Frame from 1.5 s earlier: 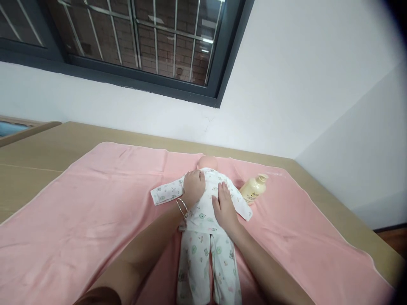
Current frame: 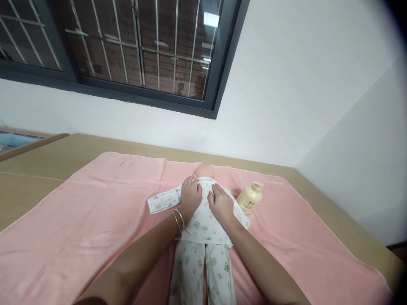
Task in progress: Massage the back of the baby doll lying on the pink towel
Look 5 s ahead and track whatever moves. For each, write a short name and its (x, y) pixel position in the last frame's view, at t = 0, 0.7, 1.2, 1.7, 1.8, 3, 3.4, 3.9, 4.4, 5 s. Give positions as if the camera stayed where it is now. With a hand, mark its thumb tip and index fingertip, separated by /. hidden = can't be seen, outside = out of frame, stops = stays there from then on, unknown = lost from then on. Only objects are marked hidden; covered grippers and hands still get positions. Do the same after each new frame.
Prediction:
left hand: (197, 184)/(200, 182) (204, 191)/(205, 182) stops

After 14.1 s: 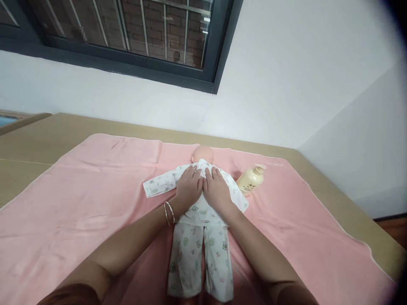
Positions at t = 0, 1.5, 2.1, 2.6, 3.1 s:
left hand: (200, 178)/(201, 170) (198, 178)/(199, 173) (194, 176)/(193, 164) (195, 177)/(197, 170) (192, 177)/(195, 170)
right hand: (205, 178)/(207, 168) (205, 181)/(205, 171) (201, 181)/(201, 168) (202, 182)/(200, 170) (201, 184)/(196, 174)

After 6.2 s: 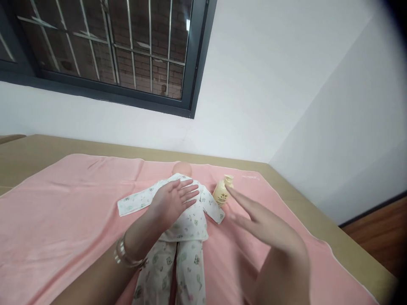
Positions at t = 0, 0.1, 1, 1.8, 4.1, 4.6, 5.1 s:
left hand: (183, 180)/(193, 179) (199, 171)/(208, 175) (172, 177)/(181, 174) (119, 204)/(175, 190) (136, 198)/(173, 179) (191, 200)/(200, 183) (174, 181)/(179, 180)
right hand: (231, 214)/(228, 186) (226, 189)/(231, 173) unknown

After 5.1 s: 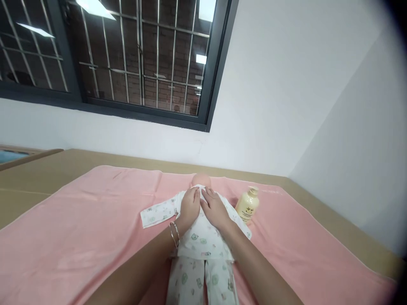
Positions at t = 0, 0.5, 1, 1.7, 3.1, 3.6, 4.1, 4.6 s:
left hand: (197, 190)/(201, 190) (194, 193)/(197, 190) (195, 197)/(197, 190) (199, 198)/(200, 195) stops
right hand: (200, 200)/(200, 190) (199, 200)/(201, 189) (207, 197)/(206, 192) (206, 198)/(206, 199) (208, 198)/(204, 190) (207, 197)/(209, 190) (208, 198)/(208, 190) (209, 198)/(207, 196)

